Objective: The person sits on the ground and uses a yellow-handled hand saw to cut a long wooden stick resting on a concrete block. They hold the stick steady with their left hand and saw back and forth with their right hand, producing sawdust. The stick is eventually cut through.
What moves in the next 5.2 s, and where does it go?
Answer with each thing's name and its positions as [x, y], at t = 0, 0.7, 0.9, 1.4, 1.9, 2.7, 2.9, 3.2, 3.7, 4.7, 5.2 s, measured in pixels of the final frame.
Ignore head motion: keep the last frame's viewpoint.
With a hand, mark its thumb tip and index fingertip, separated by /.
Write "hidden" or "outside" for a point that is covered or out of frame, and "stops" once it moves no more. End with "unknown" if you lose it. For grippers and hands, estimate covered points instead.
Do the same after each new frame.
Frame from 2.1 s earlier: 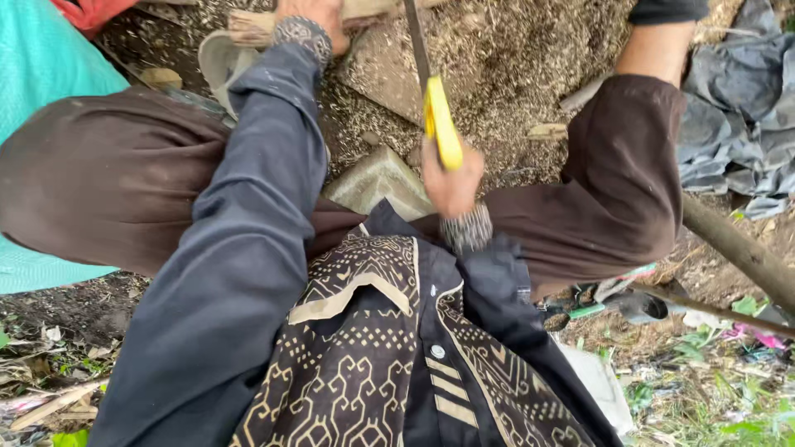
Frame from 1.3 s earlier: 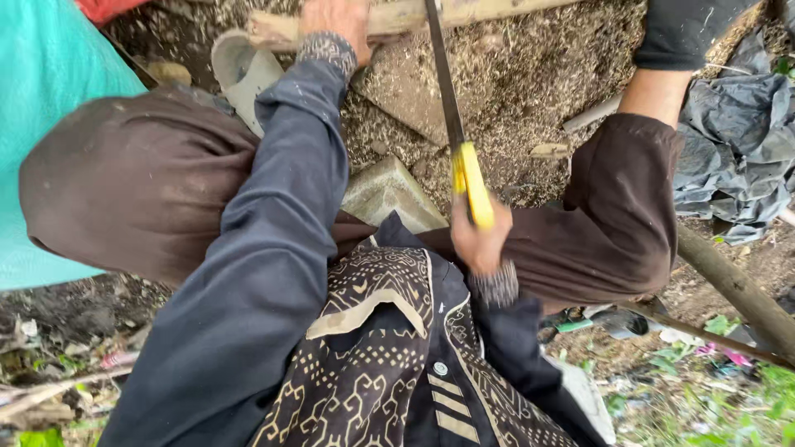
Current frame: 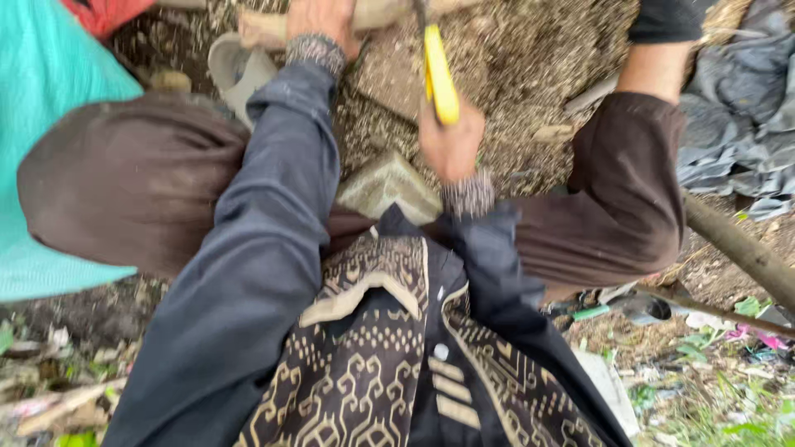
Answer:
yellow-handled hand saw: [431, 40] [469, 155] [446, 52] [452, 77] [453, 80] [451, 78] [461, 128] [450, 85] [442, 48] [435, 42] [436, 32]
long wooden stick: [395, 10] [414, 1] [410, 1] outside outside [435, 2] [410, 13] [443, 2] [445, 6] [404, 14] [406, 6]
left hand: [354, 26]/outside [358, 31]/[350, 3] [356, 30]/outside [361, 32]/outside [356, 21]/[353, 1] [352, 44]/[349, 12] [358, 39]/[353, 4] [351, 48]/[346, 25] [352, 46]/[352, 19] [349, 29]/[348, 4] [351, 28]/outside
right hand: [431, 109]/[438, 117] [462, 190]/[465, 188] [446, 115]/[449, 116] [450, 135]/[452, 137] [452, 138]/[459, 141] [448, 144]/[455, 137] [457, 164]/[461, 164] [447, 151]/[454, 149] [439, 116]/[444, 119] [435, 109]/[442, 117] [434, 98]/[437, 101]

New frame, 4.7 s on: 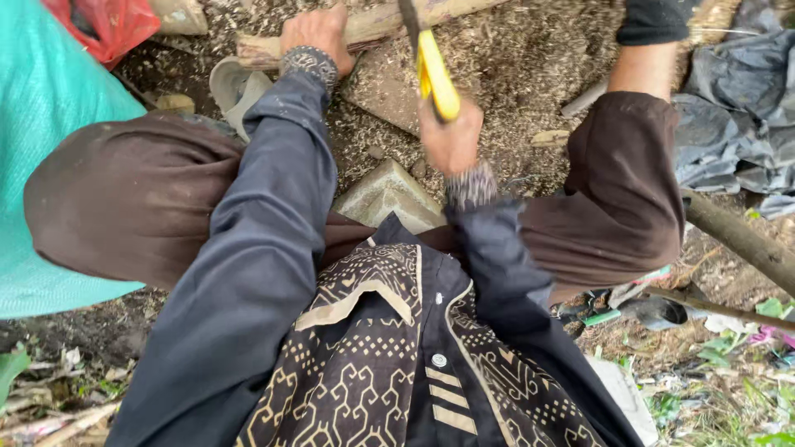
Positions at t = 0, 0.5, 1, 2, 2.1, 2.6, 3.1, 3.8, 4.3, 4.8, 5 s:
yellow-handled hand saw: [425, 43] [425, 33] [427, 21] [432, 23] [430, 24] [429, 22] [445, 21] [456, 108] [450, 67] [450, 61] [463, 135]
long wooden stick: [395, 20] [397, 12] [394, 11] [407, 14] [406, 14] [402, 10] [400, 8] outside outside [408, 4] [410, 5]
left hand: [343, 38]/[340, 13] [344, 37]/[340, 10] [348, 39]/[345, 11] [350, 42]/[347, 18] [352, 36]/[350, 9] [353, 31]/[351, 4] [355, 27]/[353, 1] [361, 32]/[356, 11] [358, 38]/[355, 16] [356, 36]/[357, 8] [358, 30]/[356, 5]
right hand: [429, 110]/[437, 117] [427, 98]/[431, 102] [427, 81]/[431, 88] [431, 91]/[433, 97] [431, 95]/[435, 100] [430, 87]/[433, 89] [441, 84]/[451, 89] [451, 155]/[456, 153] [450, 118]/[455, 117] [449, 128]/[456, 125] [457, 164]/[461, 154]

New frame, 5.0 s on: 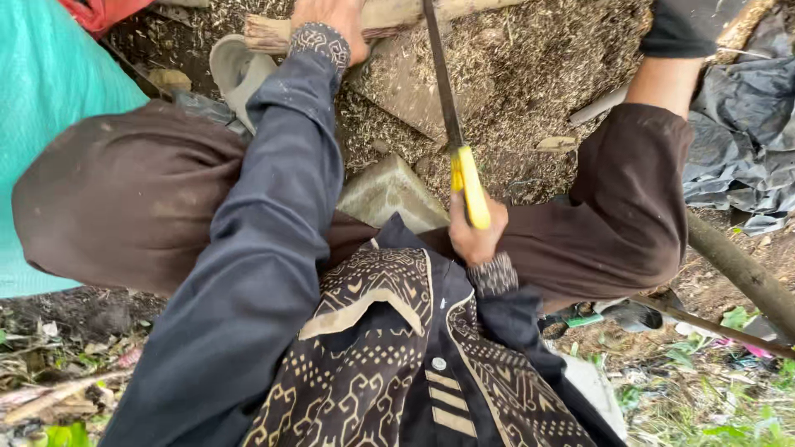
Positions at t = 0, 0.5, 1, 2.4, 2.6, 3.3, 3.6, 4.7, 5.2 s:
yellow-handled hand saw: [460, 149] [459, 155] [464, 164] [440, 19] [460, 144] [450, 52] [451, 91] [522, 78] [485, 129]
long wooden stick: [410, 9] [421, 11] [444, 4] [404, 14] [426, 12] [453, 8] [460, 0] outside [427, 22]
left hand: [355, 30]/[354, 4] [352, 34]/[354, 1] [359, 41]/[354, 13] [357, 33]/[357, 9] [360, 38]/[358, 13] [357, 38]/[355, 9] [351, 37]/[355, 12] [341, 7]/outside [347, 90]/[334, 56]
right hand: [452, 178]/[457, 168] [450, 187]/[453, 181] [456, 191]/[463, 184] [436, 65]/[435, 75] [453, 173]/[456, 166] [446, 100]/[450, 106] [445, 147]/[452, 137] [505, 136]/[519, 121] [477, 184]/[490, 172]

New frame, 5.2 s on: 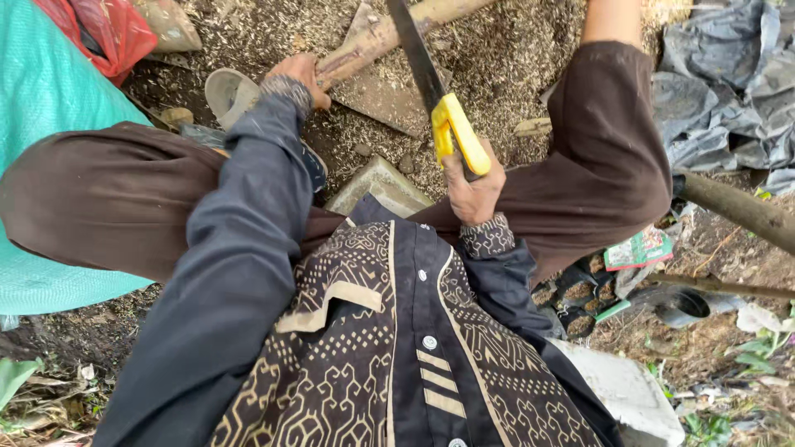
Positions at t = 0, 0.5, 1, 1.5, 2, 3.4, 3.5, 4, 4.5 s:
yellow-handled hand saw: [442, 104] [417, 89] [415, 85] [428, 108] [381, 52] [378, 28] [389, 34] [387, 37] [383, 26]
long wooden stick: [388, 34] [366, 38] [395, 26] [396, 34] [408, 7] [420, 16] stops
left hand: [327, 104]/[311, 76] [318, 94]/[307, 78] [320, 93]/[314, 74] [321, 98]/[313, 83] [331, 84]/[319, 66] [320, 100]/[311, 86] [324, 98]/[314, 77] [321, 96]/[314, 75] [318, 98]/[311, 76]
right hand: [445, 156]/[456, 145] [418, 137]/[431, 132] [416, 130]/[429, 120] [432, 154]/[444, 147] [386, 99]/[395, 105] [391, 84]/[396, 80] [399, 92]/[407, 94] [399, 95]/[405, 94] [388, 75]/[398, 77]

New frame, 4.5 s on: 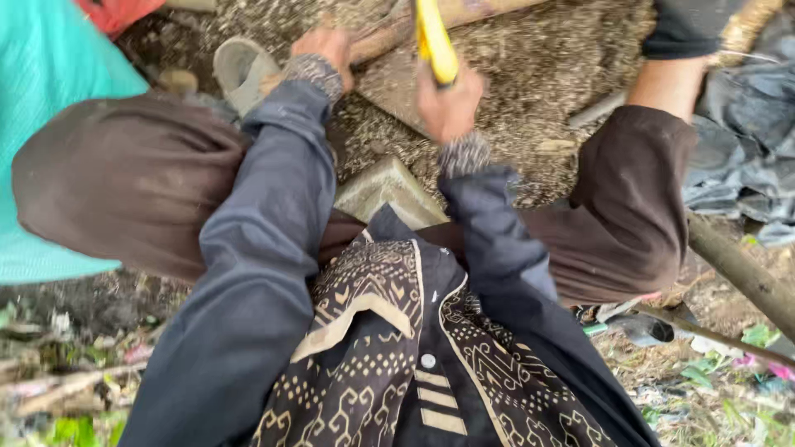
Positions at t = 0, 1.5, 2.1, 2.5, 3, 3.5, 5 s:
yellow-handled hand saw: [429, 19] [440, 56] [422, 14] [427, 77] [429, 85] [431, 94] [436, 96]
long wooden stick: [465, 6] [468, 4] outside outside outside outside outside
left hand: [340, 77]/[336, 50] [336, 72]/[333, 54] [330, 66]/[324, 41] [329, 56]/[325, 32] [330, 56]/[327, 27] [330, 57]/[332, 29] [335, 57]/[333, 34]
right hand: [424, 74]/[435, 77] [439, 109]/[444, 105] [424, 84]/[429, 80] [426, 120]/[427, 119] [427, 132]/[429, 130] [429, 139]/[432, 136] [432, 140]/[435, 131]

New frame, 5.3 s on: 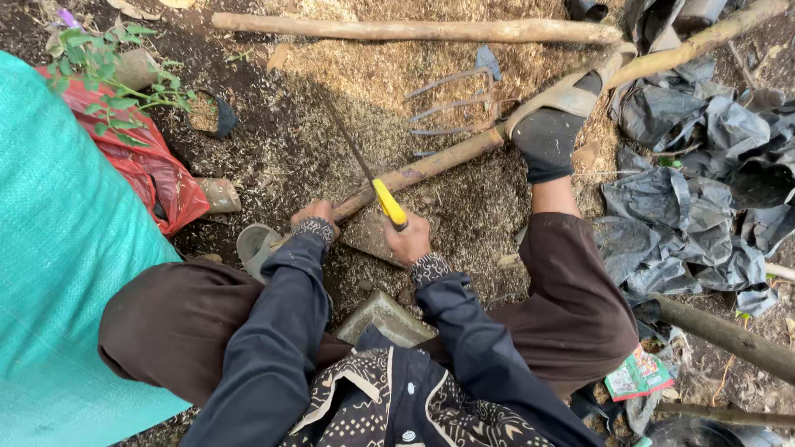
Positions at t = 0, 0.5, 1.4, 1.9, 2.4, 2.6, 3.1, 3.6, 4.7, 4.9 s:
yellow-handled hand saw: [375, 181] [386, 197] [410, 245] [415, 256] [409, 250] [387, 198] [392, 209] [398, 226] [398, 224] [372, 189]
long wooden stick: [466, 150] [441, 167] [437, 172] [436, 172] [435, 171] [432, 172] [430, 174] [430, 174] [427, 176] [421, 176]
left hand: [334, 232]/[328, 218] [334, 234]/[328, 228] [330, 239]/[327, 233] [328, 240]/[324, 234] [328, 238]/[325, 232] [331, 239]/[326, 231] [329, 240]/[325, 231] [327, 241]/[323, 234] [330, 239]/[324, 231] [327, 224]/[320, 214]
right hand: [387, 221]/[391, 221] [396, 236]/[399, 234] [414, 273]/[417, 264] [417, 281]/[419, 271] [413, 280]/[415, 270] [394, 233]/[398, 231] [397, 242]/[401, 237] [403, 254]/[407, 250] [404, 259]/[409, 254] [382, 229]/[388, 228]

